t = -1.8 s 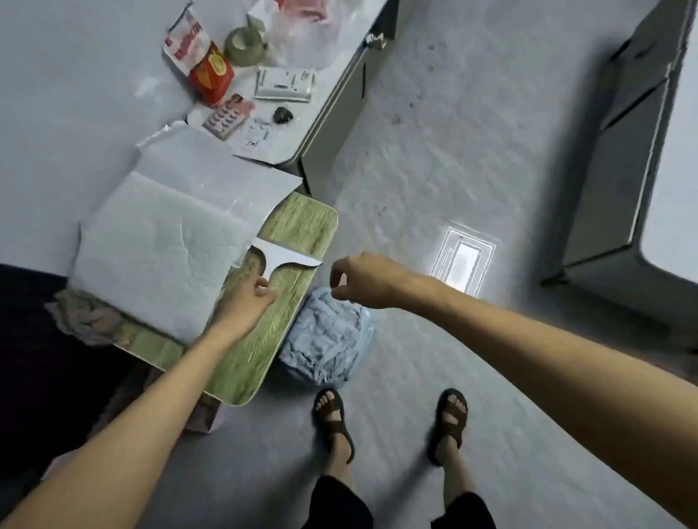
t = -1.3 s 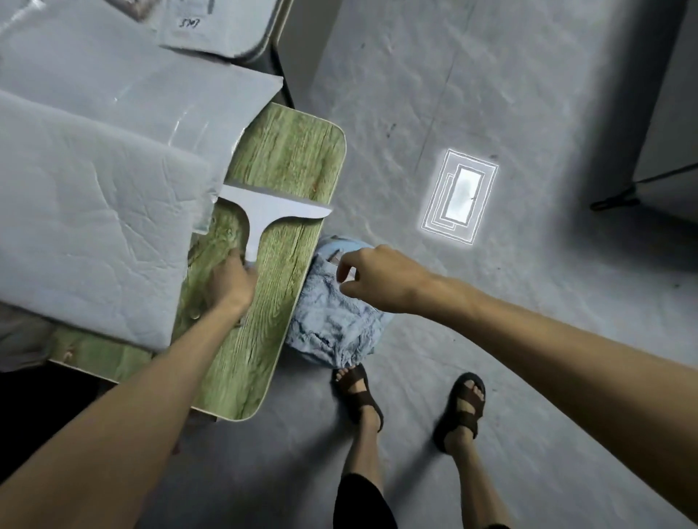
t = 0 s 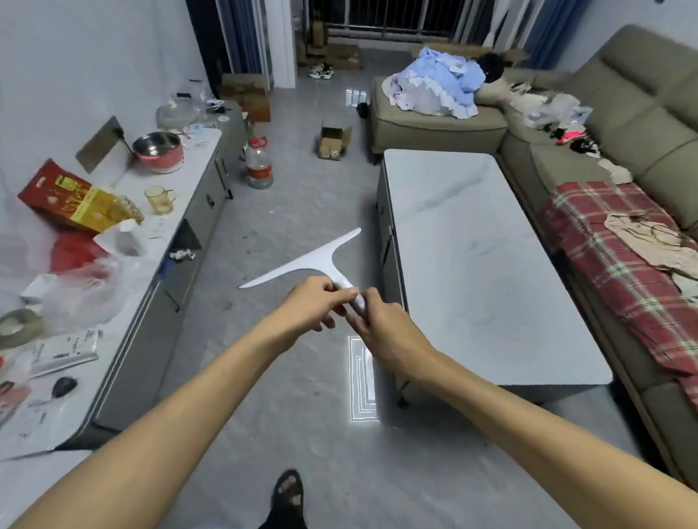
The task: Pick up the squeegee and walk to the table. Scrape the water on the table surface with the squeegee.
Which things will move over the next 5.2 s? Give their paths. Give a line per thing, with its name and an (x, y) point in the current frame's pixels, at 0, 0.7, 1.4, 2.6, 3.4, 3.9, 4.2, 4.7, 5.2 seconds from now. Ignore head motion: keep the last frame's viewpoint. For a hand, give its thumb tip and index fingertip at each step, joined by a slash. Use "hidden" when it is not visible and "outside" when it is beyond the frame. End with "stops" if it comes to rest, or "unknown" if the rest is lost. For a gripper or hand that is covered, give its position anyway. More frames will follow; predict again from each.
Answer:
white plastic squeegee: (322, 261) (425, 165) (441, 117) (486, 133) (478, 146) (495, 142) (486, 148) (489, 136) (463, 144)
left hand: (357, 290)/(349, 304) (411, 146)/(407, 147) (417, 96)/(424, 101) (440, 139)/(445, 139) (442, 148)/(447, 152) (441, 149)/(447, 152) (441, 150)/(447, 152) (439, 148)/(447, 151) (438, 146)/(444, 146)
right hand: (350, 312)/(360, 310) (436, 170)/(438, 186) (453, 126)/(452, 129) (483, 141)/(485, 145) (474, 155)/(478, 155) (492, 151)/(492, 154) (481, 157)/(483, 160) (484, 144)/(484, 145) (457, 153)/(462, 151)

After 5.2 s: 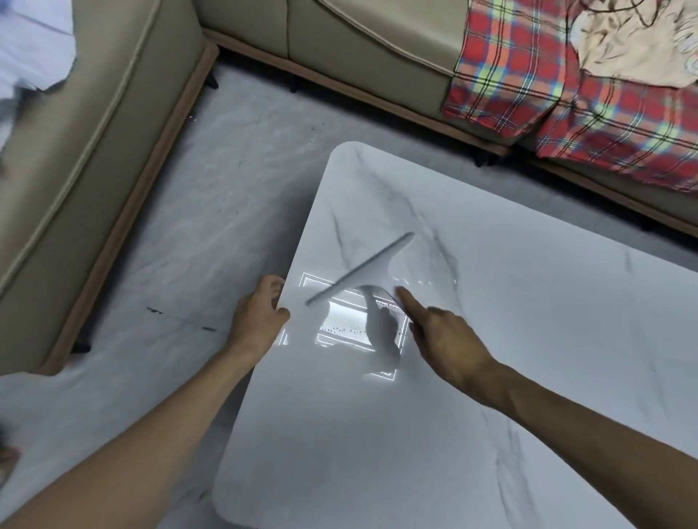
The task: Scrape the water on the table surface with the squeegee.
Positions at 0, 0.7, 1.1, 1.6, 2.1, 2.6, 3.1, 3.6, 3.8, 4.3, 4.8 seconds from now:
white plastic squeegee: (377, 274) (390, 231) (442, 287) (393, 211) (406, 349) (310, 294) (378, 375) (271, 432) (291, 366) (440, 336) (237, 501)
left hand: (282, 312)/(282, 284) (290, 329)/(286, 295) (294, 336)/(289, 291) (283, 332)/(284, 297) (265, 357)/(263, 342) (197, 364)/(213, 365) (257, 399)/(253, 373) (213, 417)/(207, 389) (250, 419)/(232, 390) (269, 427)/(252, 393) (166, 458)/(185, 449)
right hand: (416, 323)/(398, 286) (412, 280)/(404, 252) (472, 317)/(464, 290) (409, 247)/(406, 231) (455, 385)/(433, 350) (328, 351)/(326, 304) (445, 401)/(414, 367) (316, 412)/(286, 406) (338, 347)/(311, 341) (491, 363)/(473, 343) (292, 495)/(265, 475)

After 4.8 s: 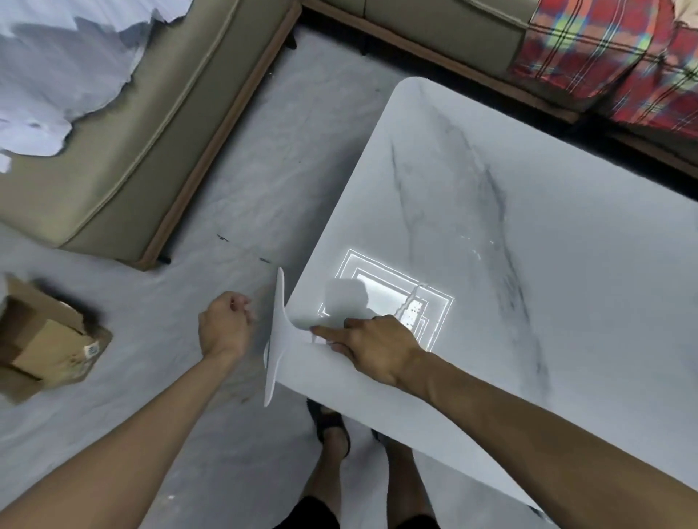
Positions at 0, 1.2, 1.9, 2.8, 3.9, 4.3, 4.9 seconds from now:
white plastic squeegee: (289, 336) (354, 374) (347, 404) (462, 408) (392, 418) (422, 317) (472, 319)
left hand: (236, 304)/(251, 302) (260, 345)/(268, 347) (298, 370)/(298, 344) (348, 375)/(353, 356) (322, 342)/(317, 330) (349, 345)/(350, 325) (382, 332)/(381, 321)
right hand: (333, 341)/(312, 325) (409, 384)/(381, 366) (400, 400)/(373, 389) (526, 414)/(493, 396) (440, 395)/(405, 394) (477, 322)/(452, 308) (521, 325)/(494, 311)

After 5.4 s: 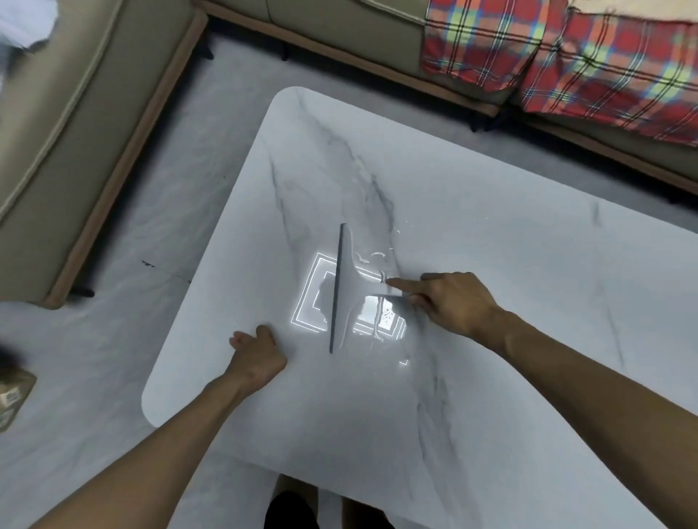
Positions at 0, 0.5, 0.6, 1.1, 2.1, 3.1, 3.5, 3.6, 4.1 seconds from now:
white plastic squeegee: (356, 288) (446, 172) (444, 134) (455, 239) (525, 217) (504, 167) (446, 253) (474, 281) (497, 183)
left hand: (268, 358)/(269, 346) (326, 279)/(322, 265) (327, 261)/(329, 252) (349, 271)/(352, 250) (354, 274)/(357, 258) (364, 323)/(352, 306) (364, 324)/(350, 305) (363, 325)/(350, 308) (340, 358)/(331, 344)
right hand: (409, 293)/(385, 279) (474, 194)/(469, 186) (464, 163)/(461, 163) (487, 269)/(481, 256) (541, 238)/(532, 242) (506, 194)/(504, 185) (487, 301)/(472, 266) (518, 330)/(499, 292) (511, 204)/(504, 202)

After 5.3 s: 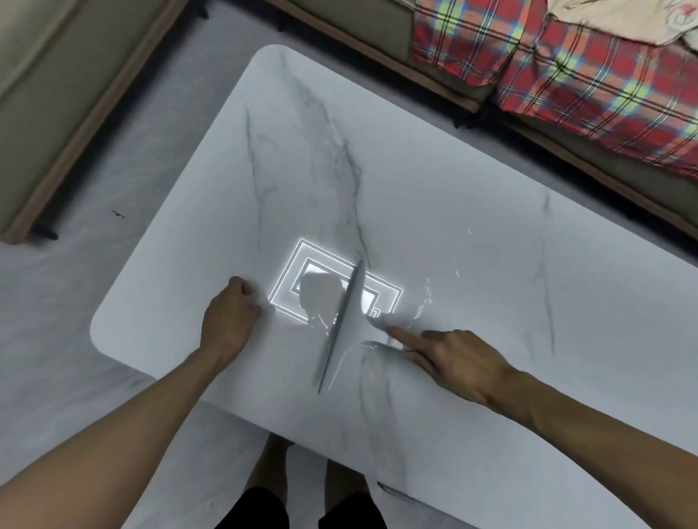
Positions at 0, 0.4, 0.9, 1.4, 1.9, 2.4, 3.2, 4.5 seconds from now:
white plastic squeegee: (357, 328) (227, 385) (381, 363) (255, 422) (367, 434) (307, 457) (480, 437) (373, 465)
left hand: (250, 308)/(246, 297) (172, 351)/(171, 339) (249, 389)/(251, 359) (217, 400)/(222, 384) (251, 415)/(255, 400) (264, 422)/(266, 406) (314, 431)/(316, 413) (326, 404)/(321, 393)
right hand: (397, 356)/(376, 324) (275, 377)/(254, 359) (428, 393)/(416, 367) (299, 437)/(286, 408) (424, 457)/(403, 426) (356, 464)/(336, 441) (538, 455)/(511, 427) (418, 456)/(392, 441)

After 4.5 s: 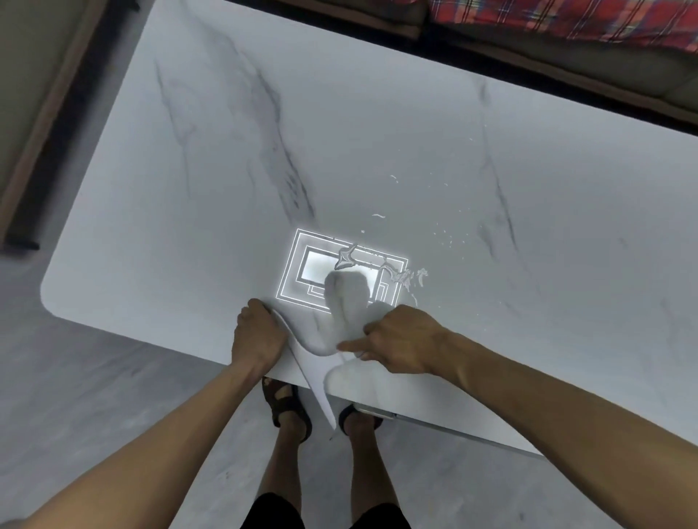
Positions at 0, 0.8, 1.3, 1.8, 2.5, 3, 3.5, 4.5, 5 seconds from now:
white plastic squeegee: (317, 365) (466, 237) (441, 37) (461, 124) (502, 130) (475, 46) (448, 164) (412, 186) (409, 99)
left hand: (270, 322)/(267, 315) (321, 273)/(319, 278) (337, 209)/(332, 196) (347, 202)/(340, 180) (361, 253)/(354, 234) (375, 248)/(360, 226) (361, 257)/(357, 238) (354, 275)/(357, 263) (336, 255)/(335, 263)
right hand: (362, 349)/(337, 343) (526, 248)/(508, 237) (458, 57)/(449, 54) (486, 148)/(481, 139) (518, 162)/(508, 150) (478, 76)/(470, 72) (502, 188)/(481, 169) (465, 211)/(444, 191) (432, 113)/(426, 104)

